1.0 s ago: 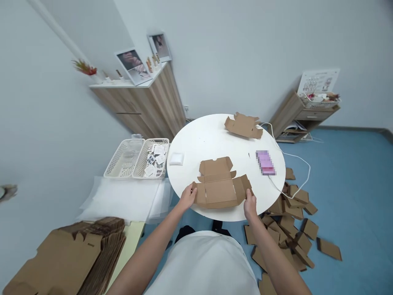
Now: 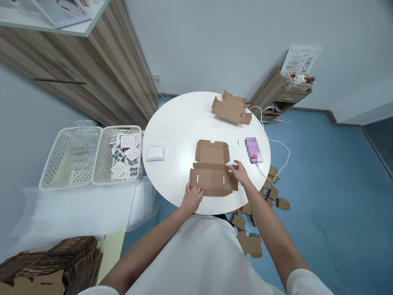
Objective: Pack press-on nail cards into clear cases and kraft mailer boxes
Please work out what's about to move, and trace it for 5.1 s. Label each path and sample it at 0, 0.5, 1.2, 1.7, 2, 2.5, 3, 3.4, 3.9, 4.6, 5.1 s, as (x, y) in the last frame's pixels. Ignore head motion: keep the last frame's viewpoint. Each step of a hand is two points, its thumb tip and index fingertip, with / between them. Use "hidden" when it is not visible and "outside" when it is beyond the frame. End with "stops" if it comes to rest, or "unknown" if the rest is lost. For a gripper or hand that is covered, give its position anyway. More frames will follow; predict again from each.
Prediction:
kraft mailer box with white label: (212, 170) (212, 167) (207, 172) (201, 178) (201, 178) (200, 180) (201, 180) (201, 182) (204, 181) (202, 179) (204, 178)
left hand: (200, 198)/(205, 193) (202, 187)/(206, 165) (195, 193)/(187, 171) (180, 186)/(180, 177) (191, 187)/(188, 178) (184, 186)/(184, 189) (185, 188)/(184, 187) (193, 206)/(190, 177) (197, 206)/(191, 178) (198, 205)/(190, 177) (201, 204)/(191, 176)
right hand: (230, 166)/(235, 160) (226, 160)/(224, 159) (211, 193)/(213, 171) (206, 201)/(208, 178) (205, 202)/(206, 178) (204, 208)/(207, 179) (205, 207)/(207, 180) (207, 209)/(208, 180) (226, 196)/(226, 183) (220, 189)/(222, 182) (219, 189)/(219, 184)

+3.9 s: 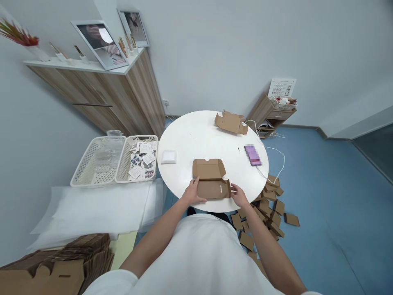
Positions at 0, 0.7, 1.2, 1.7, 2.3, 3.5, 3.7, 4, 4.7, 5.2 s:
kraft mailer box with white label: (211, 180) (209, 179) (211, 177) (219, 173) (218, 163) stops
white foam-wrapped packet: (169, 157) (169, 157) (169, 157) (169, 157) (169, 157) (175, 164) (178, 169) (190, 166) (212, 174) (211, 181)
left hand: (205, 202)/(199, 177) (207, 201)/(198, 177) (209, 200)/(200, 176) (209, 188)/(207, 181) (209, 180)/(205, 175) (167, 164)/(167, 161) (171, 169)/(170, 166) (185, 166)/(183, 163) (214, 178)/(216, 176) (199, 155)/(198, 158)
right hand: (232, 194)/(230, 183) (225, 186)/(227, 182) (224, 187)/(224, 184) (232, 185)/(231, 181) (231, 173)/(230, 171) (177, 161)/(178, 160) (181, 167)/(181, 166) (196, 167)/(196, 164) (224, 180)/(221, 174) (239, 155)/(232, 158)

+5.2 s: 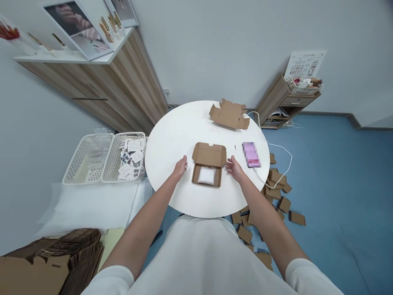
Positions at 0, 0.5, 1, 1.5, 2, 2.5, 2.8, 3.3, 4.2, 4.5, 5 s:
kraft mailer box with white label: (208, 165) (204, 169) (199, 186) (199, 188) (199, 185) (198, 181) (198, 181) (199, 183) (201, 191) (200, 190) (204, 187)
left hand: (184, 156)/(187, 158) (181, 161)/(191, 163) (180, 173)/(188, 177) (185, 193)/(184, 183) (188, 195)/(188, 181) (187, 179)/(188, 171) (187, 181)/(189, 172) (184, 180)/(185, 171) (190, 196)/(186, 185) (191, 195)/(188, 181) (194, 191)/(192, 181)
right hand: (233, 157)/(226, 160) (222, 168)/(218, 164) (223, 182)/(216, 182) (212, 200)/(216, 193) (210, 199)/(214, 186) (213, 178)/(212, 185) (213, 180)/(211, 177) (215, 184)/(218, 177) (214, 202)/(219, 195) (213, 197)/(218, 188) (216, 197)/(218, 190)

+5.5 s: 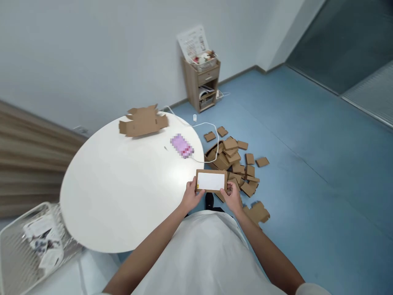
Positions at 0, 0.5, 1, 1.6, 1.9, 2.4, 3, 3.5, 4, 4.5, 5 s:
kraft mailer box with white label: (211, 181) (222, 180) stops
pink press-on nail card: hidden hidden hidden hidden hidden hidden hidden (43, 241) (48, 239) (6, 263) (90, 224)
left hand: (203, 190)/(195, 176) (226, 173)/(221, 161) (187, 187)/(185, 182) (165, 214)/(164, 211) (140, 225)/(140, 219) (74, 284)/(80, 274) (31, 287)/(36, 279) (57, 247)/(50, 240) (57, 244)/(48, 240) (12, 268)/(24, 258) (83, 232)/(88, 223)
right hand: (222, 190)/(226, 184) (239, 180)/(244, 172) (206, 173)/(205, 164) (177, 158)/(180, 150) (159, 177)/(160, 168) (100, 243)/(101, 241) (59, 252)/(56, 251) (49, 239)/(45, 233) (48, 240)/(50, 236) (4, 266)/(15, 253) (96, 226)/(96, 210)

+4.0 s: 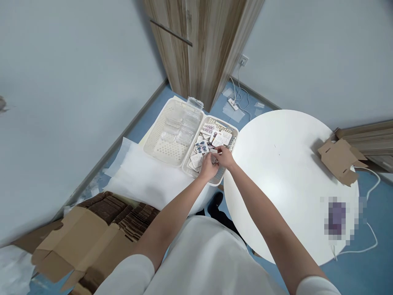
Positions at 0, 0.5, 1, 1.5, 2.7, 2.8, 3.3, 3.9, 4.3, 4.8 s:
pink press-on nail card: (214, 152) (223, 164) (285, 220) (307, 244) (305, 244) (305, 244) (300, 240) (271, 207) (242, 180) (240, 174)
left hand: (217, 164)/(213, 153) (226, 174)/(227, 170) (286, 227)/(279, 212) (307, 264)/(309, 236) (308, 251)/(302, 237) (308, 249)/(300, 239) (298, 243)/(291, 238) (263, 217)/(263, 203) (236, 188)/(238, 177) (235, 186)/(233, 171)
right hand: (215, 154)/(215, 150) (229, 170)/(229, 163) (300, 239)/(299, 218) (314, 263)/(318, 237) (319, 261)/(316, 243) (318, 260)/(314, 243) (316, 257)/(309, 242) (284, 221)/(279, 209) (248, 188)/(249, 180) (244, 186)/(246, 176)

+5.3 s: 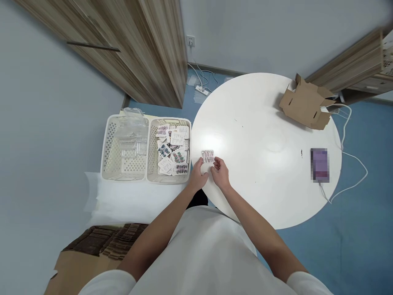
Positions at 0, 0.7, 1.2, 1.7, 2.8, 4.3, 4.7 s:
clear plastic case: hidden hidden hidden (118, 162) (119, 154) (308, 246) (310, 255)
left hand: (206, 174)/(202, 158) (206, 171)/(200, 155) (203, 187)/(199, 176) (139, 186)/(134, 178) (127, 160)/(119, 151) (288, 232)/(279, 228) (288, 238)/(279, 224)
right hand: (213, 168)/(215, 158) (212, 169)/(214, 158) (213, 180)/(214, 167) (165, 179)/(161, 171) unknown

